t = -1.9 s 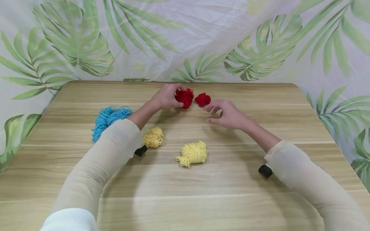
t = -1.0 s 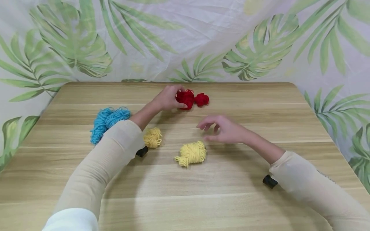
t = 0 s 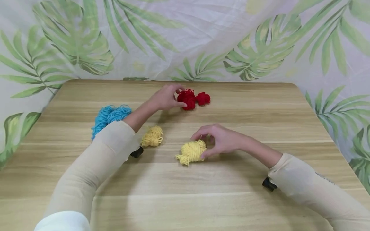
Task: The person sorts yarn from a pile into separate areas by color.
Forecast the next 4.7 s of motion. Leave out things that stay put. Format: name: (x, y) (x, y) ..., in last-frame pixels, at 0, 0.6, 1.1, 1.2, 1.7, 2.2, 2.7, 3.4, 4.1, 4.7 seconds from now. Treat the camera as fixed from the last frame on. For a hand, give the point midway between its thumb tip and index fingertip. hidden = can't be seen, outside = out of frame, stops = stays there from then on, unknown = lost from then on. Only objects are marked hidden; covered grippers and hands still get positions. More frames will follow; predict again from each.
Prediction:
oblong pale yellow yarn bundle: (193, 152) (193, 152) (196, 150) (196, 149) (202, 141) (209, 136) (217, 130) (230, 121) (245, 115) (254, 113)
left hand: (179, 99) (169, 104) (161, 110) (160, 111) (154, 120) (154, 128) (150, 136) (150, 136) (152, 134) (154, 132)
right hand: (189, 150) (192, 149) (197, 146) (199, 145) (204, 138) (211, 134) (218, 128) (231, 121) (245, 116) (254, 113)

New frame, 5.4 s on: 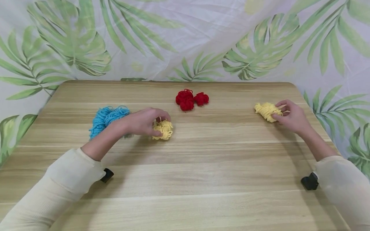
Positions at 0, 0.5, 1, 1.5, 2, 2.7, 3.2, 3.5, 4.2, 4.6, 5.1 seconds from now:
small round yellow yarn bundle: (162, 130) (167, 129) (179, 127) (197, 125) (209, 123) (228, 122) (238, 123) (245, 122) (253, 119) (256, 119) (259, 116)
left hand: (160, 128) (164, 128) (176, 126) (192, 123) (205, 122) (223, 121) (233, 121) (239, 120) (246, 117) (249, 116) (250, 114)

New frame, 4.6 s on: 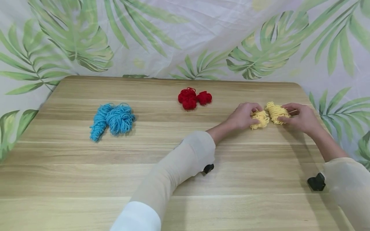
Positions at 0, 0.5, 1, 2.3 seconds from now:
small round yellow yarn bundle: (260, 119) (263, 117) (266, 115) (266, 116)
left hand: (252, 116) (254, 114) (256, 113) (237, 116)

